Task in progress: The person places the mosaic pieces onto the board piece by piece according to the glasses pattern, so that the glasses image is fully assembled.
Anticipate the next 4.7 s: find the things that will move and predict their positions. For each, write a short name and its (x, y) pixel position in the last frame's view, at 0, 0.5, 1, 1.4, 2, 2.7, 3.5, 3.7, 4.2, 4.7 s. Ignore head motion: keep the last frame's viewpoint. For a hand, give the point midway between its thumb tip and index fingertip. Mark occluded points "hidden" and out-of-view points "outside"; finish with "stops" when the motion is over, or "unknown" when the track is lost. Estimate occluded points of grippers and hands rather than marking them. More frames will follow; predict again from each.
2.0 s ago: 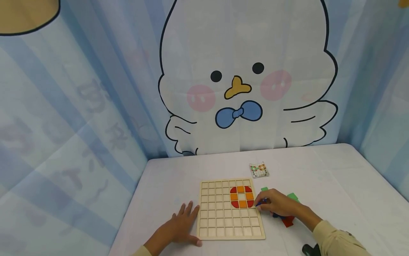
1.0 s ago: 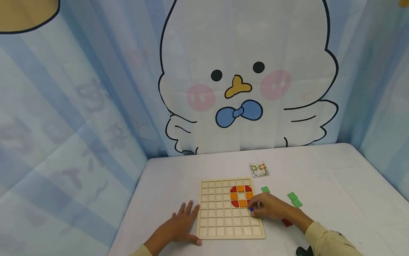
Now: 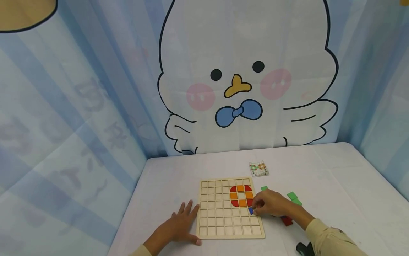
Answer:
right hand: (254, 211) (252, 211) (262, 201) (268, 205) (266, 198) (264, 199) (264, 200) (265, 200) (265, 199) (258, 201)

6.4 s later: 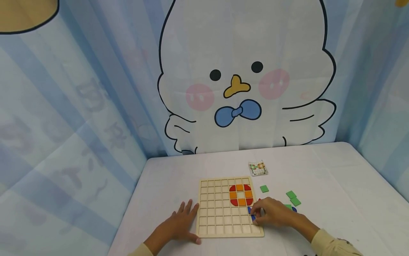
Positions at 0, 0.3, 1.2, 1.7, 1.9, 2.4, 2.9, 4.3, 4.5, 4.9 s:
blue semicircle tile: (274, 214) (274, 214) (274, 214) (274, 214) (274, 214) (274, 213) (276, 213) (251, 219) (248, 223) (246, 227)
right hand: (252, 219) (253, 218) (252, 219) (259, 203) (265, 205) (270, 213) (274, 215) (251, 220) (248, 224) (244, 230)

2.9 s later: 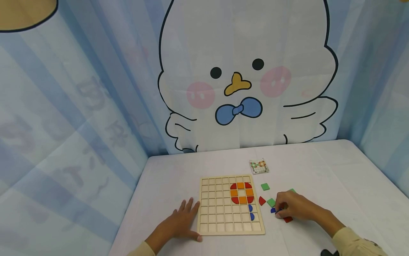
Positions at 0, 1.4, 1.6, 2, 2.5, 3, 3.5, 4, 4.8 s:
blue semicircle tile: (277, 211) (252, 217) (249, 221) (247, 225) stops
right hand: (275, 214) (252, 218) (249, 222) (245, 228) (247, 226) (247, 225) (251, 215) (257, 205) (264, 187)

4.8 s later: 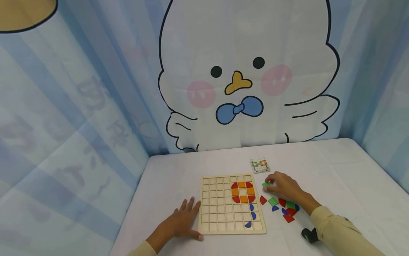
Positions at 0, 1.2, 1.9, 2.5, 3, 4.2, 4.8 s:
green square tile: (266, 185) (261, 184) (245, 188) (234, 191) (230, 191) (227, 192) (227, 192)
right hand: (265, 186) (258, 185) (244, 188) (235, 190) (230, 191) stops

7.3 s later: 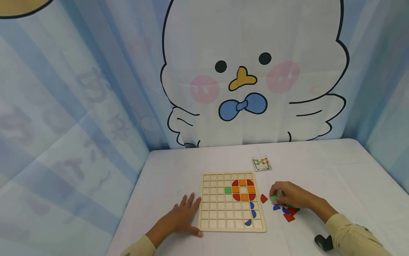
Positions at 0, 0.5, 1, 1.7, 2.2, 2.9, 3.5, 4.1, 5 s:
green square tile: (273, 198) (271, 196) (261, 193) (244, 189) (232, 187) (223, 188) (219, 189) stops
right hand: (271, 200) (266, 197) (258, 193) (243, 189) (232, 185) (223, 187) (220, 189) stops

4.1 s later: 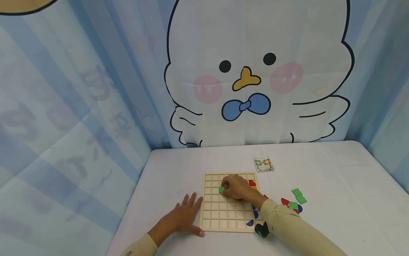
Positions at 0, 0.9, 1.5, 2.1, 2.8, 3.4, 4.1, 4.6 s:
red quarter-circle tile: (266, 196) (266, 196) (266, 196) (266, 196) (267, 199) (268, 197) (257, 185) (238, 181)
right hand: (222, 190) (223, 191) (238, 183) (263, 195) (265, 199) (264, 199) (253, 187) (237, 182)

